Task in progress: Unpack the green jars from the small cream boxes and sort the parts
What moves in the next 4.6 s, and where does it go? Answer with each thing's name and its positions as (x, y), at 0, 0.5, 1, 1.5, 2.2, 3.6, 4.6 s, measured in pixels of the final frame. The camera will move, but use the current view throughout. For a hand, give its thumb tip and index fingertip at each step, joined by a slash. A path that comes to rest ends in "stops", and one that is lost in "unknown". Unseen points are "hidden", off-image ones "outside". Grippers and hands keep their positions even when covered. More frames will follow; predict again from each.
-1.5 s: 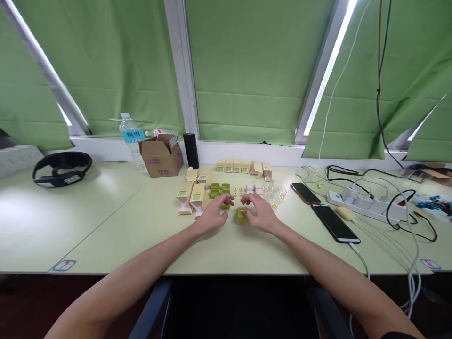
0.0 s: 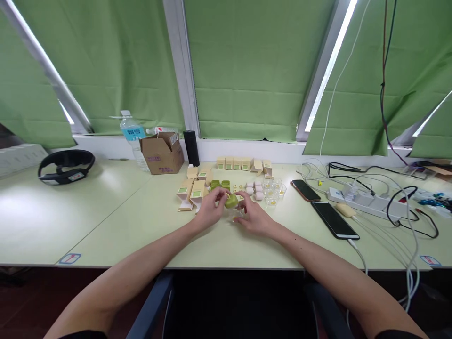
green jar lid: (232, 201) (228, 197) (226, 198) (222, 197) (229, 197) stops
clear jar base: (237, 215) (279, 187) (284, 195) (284, 200) stops
left hand: (227, 195)/(228, 197) (227, 191)/(224, 194) (227, 192)/(222, 196) (225, 193)/(221, 197) (229, 196)/(232, 191) (229, 197)/(236, 197) (235, 204)/(234, 195)
right hand: (235, 220)/(234, 196) (280, 192)/(271, 182) (291, 195)/(282, 186) (228, 211)/(221, 199) (236, 203)/(232, 194) (233, 203)/(226, 193) (234, 199)/(232, 194)

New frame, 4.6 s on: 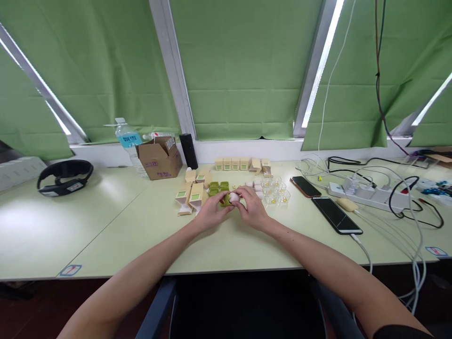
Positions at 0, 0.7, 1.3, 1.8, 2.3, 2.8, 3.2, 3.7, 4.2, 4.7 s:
green jar lid: (227, 199) (227, 196) (227, 196) (231, 200) (234, 199) (236, 197) (234, 199) (233, 201) (233, 201) (227, 202)
pale pink inner cup: (234, 198) (249, 194) (249, 192) hidden hidden hidden hidden hidden hidden hidden
left hand: (235, 205)/(234, 196) (228, 203)/(228, 191) (228, 203)/(227, 190) (231, 207)/(232, 191) (229, 200)/(227, 197) (229, 202)/(229, 199) (227, 202)/(228, 204) (227, 203)/(227, 206) (233, 207)/(232, 190) (236, 210)/(236, 196)
right hand: (233, 201)/(231, 195) (252, 197)/(249, 193) (253, 197)/(247, 189) (233, 208)/(228, 190) (235, 208)/(230, 191) (233, 206)/(231, 192) (233, 207)/(230, 195) (230, 208)/(228, 196) (235, 206)/(233, 197) (237, 203)/(232, 203)

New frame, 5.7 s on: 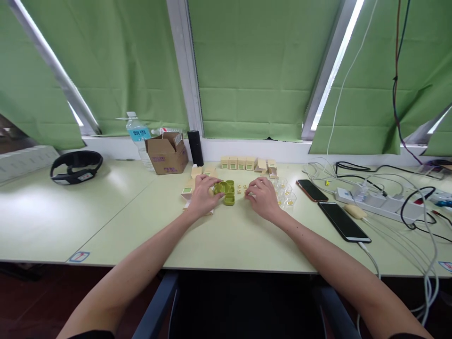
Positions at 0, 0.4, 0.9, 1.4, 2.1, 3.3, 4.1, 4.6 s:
green jar lid: (219, 189) (219, 192) (217, 198) stops
small cream box with green label: (250, 164) (250, 164) (250, 164) (250, 164) (250, 164) (251, 164) (238, 212) (239, 211)
left hand: (224, 193)/(223, 183) (219, 197)/(219, 189) (216, 201)/(217, 194) (213, 203)/(215, 198) (218, 189)/(220, 184) (250, 169)/(254, 160) (237, 220)/(237, 197) (234, 224)/(237, 198)
right hand: (248, 193)/(246, 196) (244, 194)/(243, 196) (247, 204)/(245, 209) (243, 213)/(241, 218) (232, 229)/(236, 229) (230, 244)/(229, 242) (262, 190)/(260, 194) (243, 219)/(248, 208)

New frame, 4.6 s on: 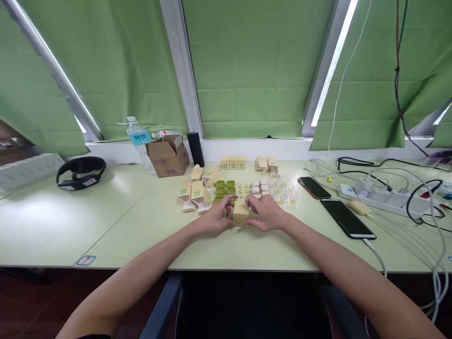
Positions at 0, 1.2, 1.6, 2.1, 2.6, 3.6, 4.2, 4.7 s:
small cream box with green label: (241, 211) (239, 207) (238, 207) (240, 202) (238, 200) (221, 185) (226, 191) (243, 190)
green jar lid: hidden hidden hidden hidden (237, 203) (250, 195) (244, 212) (244, 212)
clear jar base: hidden hidden hidden hidden hidden (245, 197) (245, 220) (245, 220)
left hand: (237, 224)/(238, 198) (239, 218)/(235, 202) (239, 215)/(239, 200) (235, 212)/(235, 201) (234, 210)/(239, 193) (220, 194)/(217, 177) (220, 188)/(227, 180) (234, 182)/(238, 181)
right hand: (245, 219)/(249, 207) (233, 214)/(237, 199) (239, 209)/(241, 194) (257, 193)/(253, 187) (253, 203)/(246, 205) (253, 190)/(254, 193) (247, 196)/(244, 195) (250, 191)/(246, 189)

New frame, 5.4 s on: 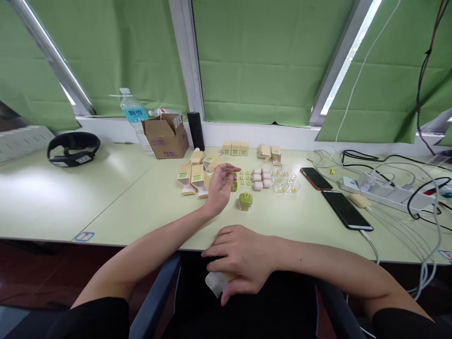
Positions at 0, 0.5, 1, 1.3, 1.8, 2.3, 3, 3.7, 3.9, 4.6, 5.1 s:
small cream box with green label: (215, 167) (215, 164) (243, 167) (246, 168) (252, 162) (247, 166) (250, 163) (244, 164) (244, 166) (225, 148) (190, 156)
cream and white cardboard insert: (216, 282) (225, 228) (258, 169) (256, 170) hidden hidden (244, 184) (254, 177) (257, 177) (238, 160) (200, 161)
left hand: (236, 174)/(233, 170) (233, 171)/(233, 170) (230, 171)/(230, 164) (244, 178)/(241, 165) (247, 174)/(245, 160) (242, 180)/(241, 163) (238, 177)/(243, 165) (244, 177)/(240, 168) (245, 177)/(244, 178) (225, 158)/(220, 167) (194, 161)/(187, 168)
right hand: (221, 294)/(214, 272) (229, 229)/(229, 229) (256, 162)/(252, 154) (257, 160)/(254, 156) (254, 165)/(250, 162) (249, 173)/(249, 167) (253, 167)/(252, 167) (249, 172)/(253, 166) (251, 171)/(255, 166) (256, 167)/(258, 165) (252, 171)/(252, 171)

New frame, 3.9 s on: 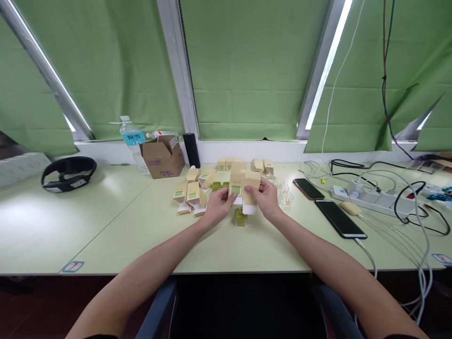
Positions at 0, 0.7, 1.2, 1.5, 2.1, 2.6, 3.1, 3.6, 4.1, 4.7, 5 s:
small cream box with green label: (237, 183) (218, 168) (186, 176) (192, 175) stops
green jar lid: (241, 215) (241, 215) (241, 215) (241, 215) (242, 215) (239, 213) (238, 208) (229, 199) (232, 200) (227, 197) (227, 201)
clear jar base: (241, 222) (241, 222) (241, 222) (241, 222) (242, 221) (238, 220) (240, 219) (270, 205) (291, 211) stops
cream and white cardboard insert: (250, 193) (231, 178) (196, 180) stops
left hand: (239, 193)/(239, 194) (219, 176)/(215, 184) (191, 179)/(183, 186) (187, 173)/(183, 177) (241, 211)/(241, 210) (238, 208)/(238, 212) (237, 201)/(234, 205) (231, 191)/(224, 195) (235, 194)/(226, 198) (229, 195)/(225, 197) (230, 200)/(228, 201)
right hand: (244, 187)/(248, 181) (249, 183)/(251, 181) (245, 187)/(246, 187) (247, 185)/(247, 186) (241, 223)/(244, 207) (236, 224)/(239, 210) (239, 224)/(238, 203) (272, 213)/(265, 201) (299, 202)/(292, 192) (236, 209)/(230, 198) (234, 210)/(228, 203)

